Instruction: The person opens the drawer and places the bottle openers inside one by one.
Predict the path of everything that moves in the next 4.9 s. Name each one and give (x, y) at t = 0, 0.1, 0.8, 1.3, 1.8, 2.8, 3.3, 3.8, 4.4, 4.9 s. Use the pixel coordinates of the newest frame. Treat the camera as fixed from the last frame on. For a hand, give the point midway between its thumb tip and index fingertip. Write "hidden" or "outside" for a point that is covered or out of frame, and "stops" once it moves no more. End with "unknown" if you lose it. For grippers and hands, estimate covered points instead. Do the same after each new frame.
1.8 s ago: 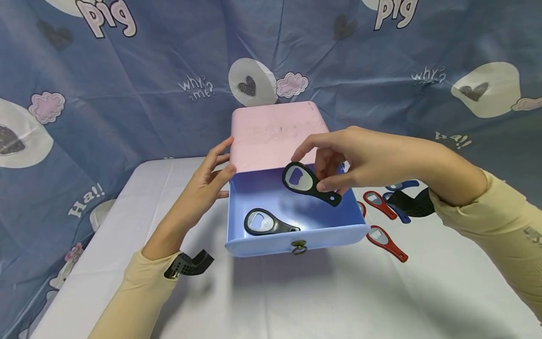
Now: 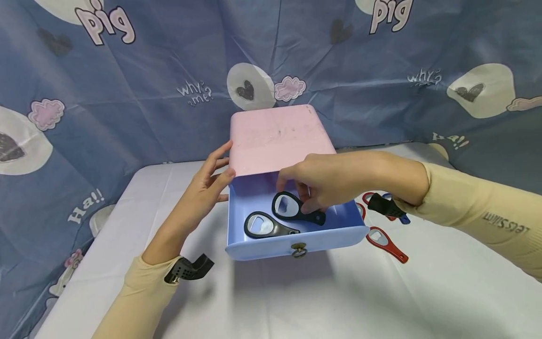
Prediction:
right hand: (288, 205) (289, 205) (300, 197) (317, 200) (325, 212) (310, 275) (301, 277) (293, 272) (292, 262) (291, 251)

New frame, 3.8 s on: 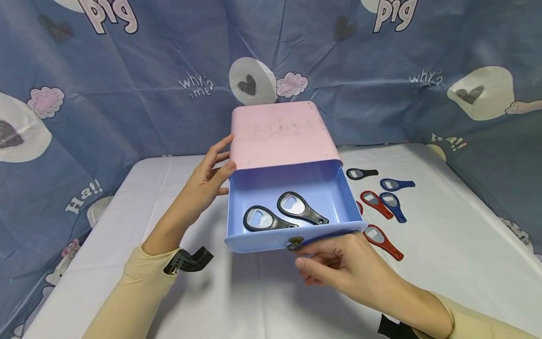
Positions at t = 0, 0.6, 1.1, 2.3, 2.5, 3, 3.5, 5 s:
blue plastic drawer: (294, 211) (294, 208) (293, 204) (289, 187) (289, 183) (287, 180) (286, 175) (286, 175)
right hand: (291, 265) (290, 255) (289, 244) (282, 211) (281, 207) (280, 199) (278, 194) (285, 217)

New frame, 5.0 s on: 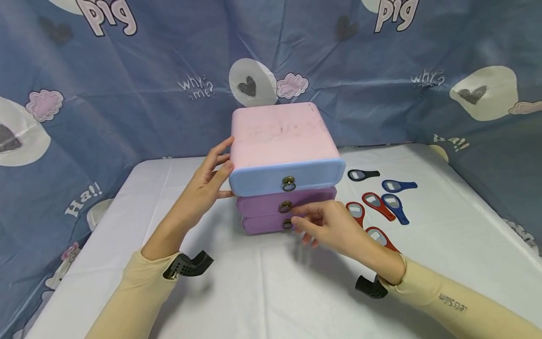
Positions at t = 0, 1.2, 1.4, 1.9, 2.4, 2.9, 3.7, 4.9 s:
purple plastic drawer: (285, 203) (285, 203) (286, 202) (286, 202) (286, 203) (287, 211) (289, 228) (290, 235)
right hand: (286, 219) (281, 216) (281, 216) (279, 216) (279, 219) (280, 231) (284, 271) (286, 288)

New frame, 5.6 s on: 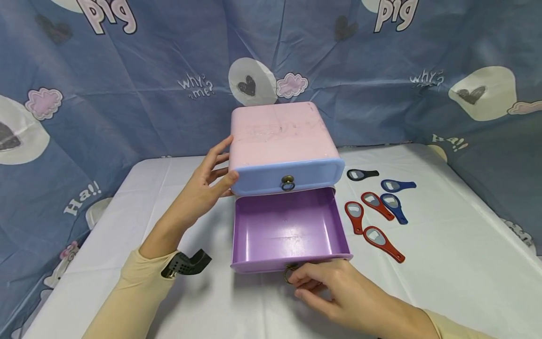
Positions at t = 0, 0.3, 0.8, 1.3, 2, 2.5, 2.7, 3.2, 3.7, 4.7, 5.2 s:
red bottle opener: (383, 243) (383, 243) (383, 243) (383, 243) (383, 243) (383, 243) (383, 243) (386, 245) (384, 245) (388, 250) (396, 237)
right hand: (286, 290) (290, 291) (312, 292) (358, 252) (376, 229) (377, 234) (375, 236) (374, 239) (371, 240) (379, 238) (384, 223)

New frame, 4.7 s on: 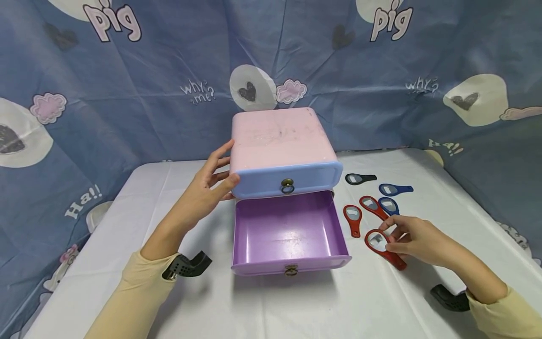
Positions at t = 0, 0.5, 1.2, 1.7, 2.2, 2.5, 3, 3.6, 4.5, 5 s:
red bottle opener: (384, 248) (391, 234) (369, 204) (336, 199) (314, 205) (298, 209) (279, 219) (267, 231) (267, 243) (266, 253)
right hand: (377, 241) (382, 226) (366, 199) (330, 194) (306, 199) (290, 204) (269, 212) (255, 222) (252, 239) (255, 238)

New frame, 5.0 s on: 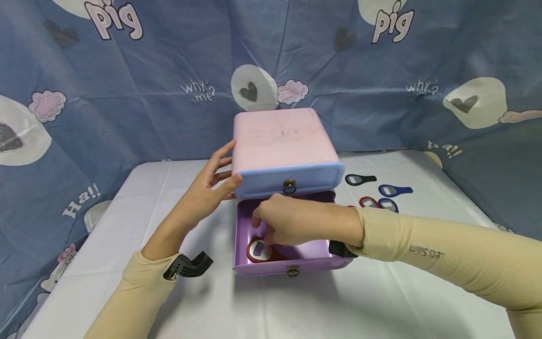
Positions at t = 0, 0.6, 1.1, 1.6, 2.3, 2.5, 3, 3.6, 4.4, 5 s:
red bottle opener: (351, 207) (351, 207) (351, 207) (351, 207) (351, 207) (351, 207) (351, 207) (354, 220) stops
right hand: (256, 239) (263, 226) (289, 210) (316, 191) (350, 175) (353, 176) (351, 200) (347, 211) (338, 214) (341, 215)

